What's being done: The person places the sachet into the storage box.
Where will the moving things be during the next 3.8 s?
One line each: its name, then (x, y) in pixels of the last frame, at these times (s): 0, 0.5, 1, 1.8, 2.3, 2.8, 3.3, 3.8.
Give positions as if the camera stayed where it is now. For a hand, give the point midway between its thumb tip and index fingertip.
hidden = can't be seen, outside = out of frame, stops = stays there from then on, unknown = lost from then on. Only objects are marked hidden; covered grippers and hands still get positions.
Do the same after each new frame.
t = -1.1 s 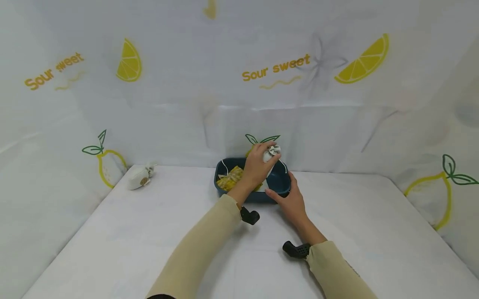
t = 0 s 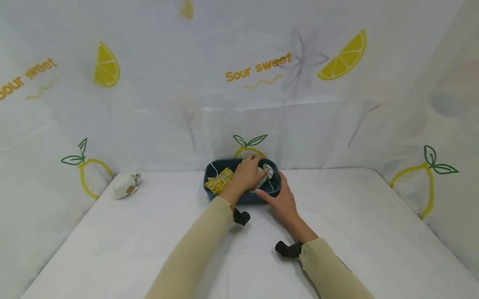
white floral sachet: (127, 186) (127, 186) (127, 186) (135, 185) (154, 172) (176, 157) (224, 157) (255, 177)
left hand: (272, 164) (216, 154) (159, 160) (145, 175) unknown

